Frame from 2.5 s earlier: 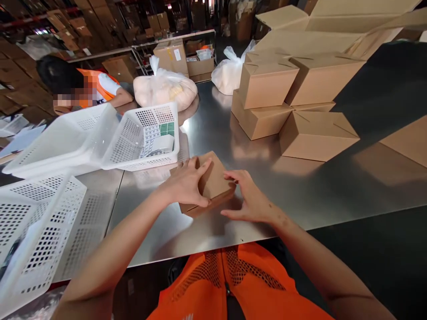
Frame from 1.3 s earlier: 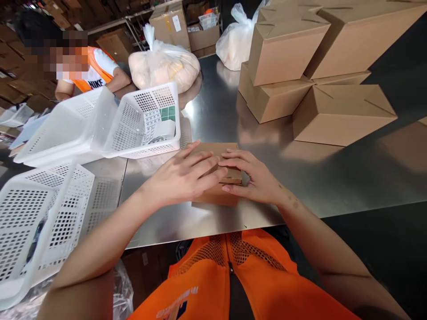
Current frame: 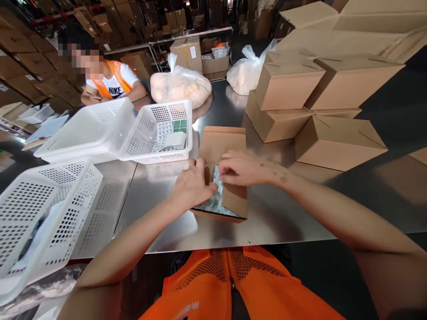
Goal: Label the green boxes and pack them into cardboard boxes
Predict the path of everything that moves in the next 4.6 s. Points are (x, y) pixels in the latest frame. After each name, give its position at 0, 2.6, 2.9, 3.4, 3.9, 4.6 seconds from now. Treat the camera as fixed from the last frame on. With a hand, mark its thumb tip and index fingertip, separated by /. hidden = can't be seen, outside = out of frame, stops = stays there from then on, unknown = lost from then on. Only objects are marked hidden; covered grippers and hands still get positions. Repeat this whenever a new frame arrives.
small brown cardboard box: (222, 182) (221, 126) (195, 43) (210, 91) (218, 118) (218, 118)
small brown cardboard box: (339, 143) (339, 143) (339, 143) (339, 143) (335, 145) (330, 187)
block of wrapped green boxes: (215, 194) hidden (222, 162) stops
left hand: (208, 179)/(204, 165) (202, 162)/(190, 137) (171, 84)/(178, 87) (169, 143)/(169, 142) (189, 191)/(177, 175) (322, 171)/(309, 166)
right hand: (220, 173)/(225, 173) (243, 168)/(269, 93) (249, 109)/(277, 50) unknown

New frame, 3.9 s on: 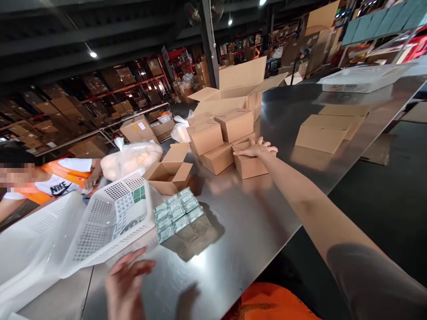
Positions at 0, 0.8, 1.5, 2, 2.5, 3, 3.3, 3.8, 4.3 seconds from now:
small brown cardboard box: (252, 160) (261, 194) (247, 228) (250, 221) (272, 239) (267, 224) (263, 229) (270, 232) (262, 227)
block of wrapped green boxes: hidden hidden hidden (243, 222) (266, 243) (272, 237) (268, 240) (273, 243) (265, 235)
left hand: (144, 271)/(131, 258) (246, 186)/(241, 185) (228, 221)/(216, 206) (227, 234)/(216, 215) (244, 234)/(239, 217) (229, 228)/(245, 226) (219, 244)/(226, 230) (235, 192)/(245, 232) (239, 198)/(236, 204)
right hand: (234, 151)/(252, 140) (292, 194)/(282, 190) (232, 231)/(232, 192) (238, 181)/(232, 174) (255, 197)/(249, 194) (293, 243)/(295, 229) unknown

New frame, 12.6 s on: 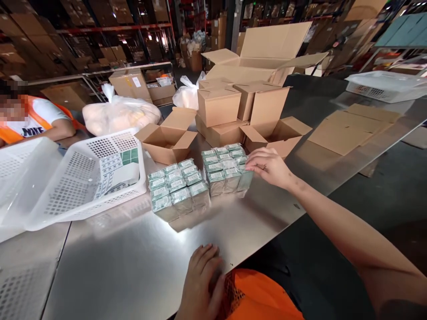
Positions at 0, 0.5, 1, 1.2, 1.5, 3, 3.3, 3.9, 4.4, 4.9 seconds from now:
crumpled clear plastic wrap: (246, 172) (254, 155) (253, 147) (246, 167) (235, 170) (235, 159) (259, 136) (251, 152) (264, 151) (248, 149)
left hand: (217, 273)/(222, 259) (218, 273)/(225, 262) (221, 272)/(228, 262) (223, 272)/(228, 261) (224, 272)/(228, 261) (229, 272)/(227, 257) (228, 271)/(227, 256) (229, 271)/(227, 257) (229, 270)/(227, 256) (258, 264)/(256, 243)
right hand: (245, 167)/(246, 169) (241, 158)/(242, 149) (251, 137)/(243, 138) (231, 172)/(231, 167) (232, 161)/(233, 164) (233, 135)/(230, 139) (242, 130)/(243, 123) (243, 144)/(241, 146) (233, 145)/(235, 139) (244, 124)/(241, 124)

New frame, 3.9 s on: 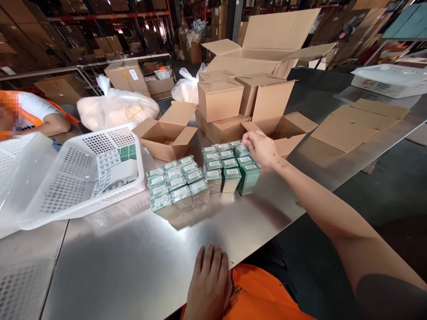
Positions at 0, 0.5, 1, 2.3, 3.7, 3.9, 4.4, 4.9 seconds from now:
crumpled clear plastic wrap: (254, 149) (267, 149) (250, 146) (194, 288) (189, 286) (191, 275) (192, 260) (189, 260)
small green box: (250, 179) (250, 179) (250, 179) (253, 208) (264, 201) stops
pair of small green boxes: hidden hidden hidden (172, 204) (172, 207) (175, 209) (171, 213) (165, 217)
left hand: (230, 270)/(228, 256) (229, 269)/(228, 255) (259, 263)/(258, 243) (202, 272)/(201, 286) (189, 274)/(190, 269) (190, 268)/(193, 260) (192, 254)/(194, 244) (189, 255)/(190, 246)
right hand: (245, 141)/(242, 143) (234, 142)/(237, 135) (247, 120)/(243, 120) (252, 233)/(244, 223) (174, 192)/(179, 193) (176, 187)/(180, 192) (155, 198)/(163, 196) (161, 194)/(162, 202)

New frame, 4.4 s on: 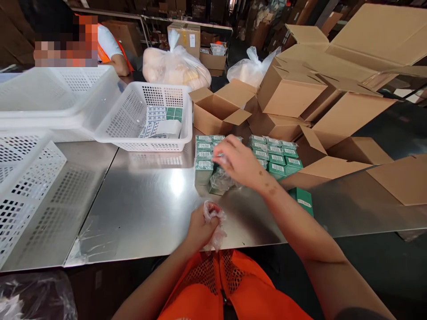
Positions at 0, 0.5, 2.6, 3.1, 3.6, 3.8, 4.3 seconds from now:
pair of small green boxes: (215, 178) (203, 180) (208, 182) (208, 182) (208, 182) (214, 181) (173, 197)
small green box: (238, 177) (238, 177) (238, 177) (238, 177) (241, 175) (242, 175) (226, 196)
right hand: (212, 159)/(216, 160) (212, 158)/(208, 165) (212, 242)/(206, 220) (234, 191)/(229, 175) (212, 194)/(214, 160) (243, 183)/(240, 162) (240, 191)/(243, 174)

